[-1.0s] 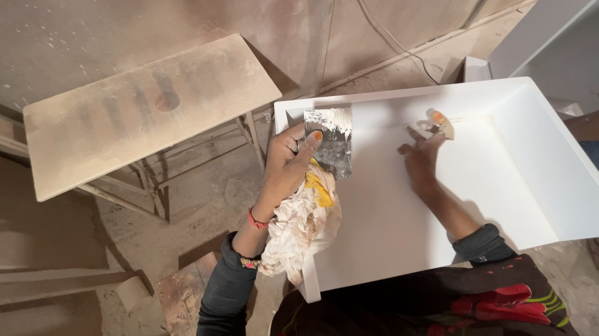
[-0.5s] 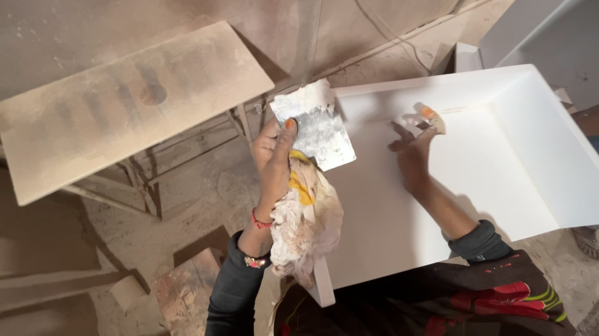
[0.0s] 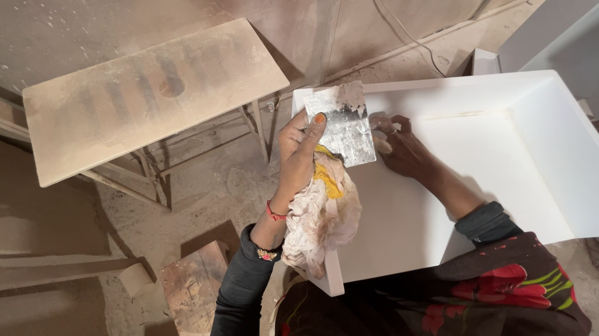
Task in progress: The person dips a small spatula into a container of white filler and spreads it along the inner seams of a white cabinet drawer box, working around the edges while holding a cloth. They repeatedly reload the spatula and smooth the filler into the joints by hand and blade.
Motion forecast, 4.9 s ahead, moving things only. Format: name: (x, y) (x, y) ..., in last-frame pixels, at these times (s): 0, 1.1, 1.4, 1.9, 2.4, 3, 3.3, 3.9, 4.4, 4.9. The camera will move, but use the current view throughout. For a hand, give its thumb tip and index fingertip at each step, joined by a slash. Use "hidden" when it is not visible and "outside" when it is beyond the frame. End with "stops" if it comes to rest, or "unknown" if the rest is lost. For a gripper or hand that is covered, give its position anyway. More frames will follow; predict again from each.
left hand: (323, 120)/(332, 106) (320, 119)/(332, 109) (321, 118)/(334, 106) (318, 120)/(329, 111) (319, 119)/(331, 112) (317, 121)/(329, 116) (315, 121)/(325, 115) (315, 122)/(326, 119) (315, 123)/(325, 117) (310, 122)/(319, 127)
right hand: (379, 143)/(367, 140) (381, 135)/(376, 117) (343, 145)/(340, 125) (329, 146)/(315, 131) (425, 138)/(425, 113) (336, 151)/(333, 134) (375, 150)/(378, 136) (489, 117)/(534, 100) (476, 108)/(503, 105) (471, 126)/(461, 110)

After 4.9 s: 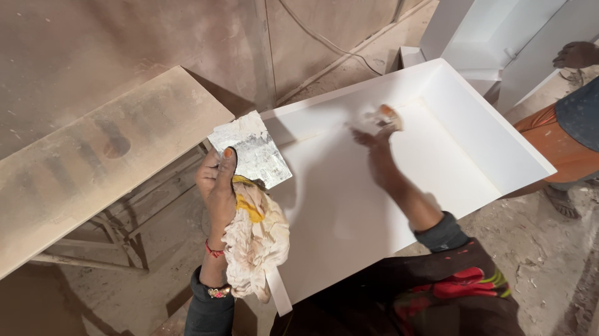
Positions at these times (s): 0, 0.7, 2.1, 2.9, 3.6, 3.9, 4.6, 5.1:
flat metal putty blade with white filler: (251, 151) (248, 151) (233, 140) (243, 126) (238, 177) (267, 187) (260, 191) (258, 185)
crumpled white and yellow cloth: (256, 240) (251, 240) (235, 223) (253, 206) (200, 234) (222, 245) (218, 255) (217, 254)
left hand: (231, 150)/(242, 153) (229, 154)/(238, 148) (213, 136)/(222, 128) (221, 127)/(231, 115) (227, 168)/(238, 177) (258, 183)/(260, 192) (251, 192)/(254, 198) (250, 185)/(251, 192)
right hand: (382, 118)/(374, 106) (392, 107)/(404, 91) (331, 119)/(357, 100) (320, 137)/(330, 107) (308, 203)/(335, 170) (310, 210)/(311, 201) (297, 195)/(297, 178) (299, 184)/(304, 182)

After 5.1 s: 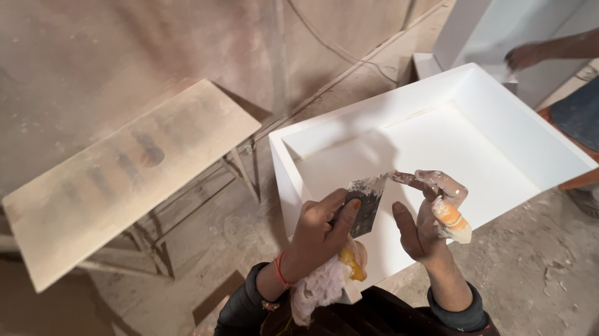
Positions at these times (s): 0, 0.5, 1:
left hand: (358, 203)/(354, 211) (365, 208)/(363, 211) (363, 216)/(362, 214)
right hand: (398, 201)/(436, 200) (389, 214)/(418, 210) (388, 226)/(434, 212)

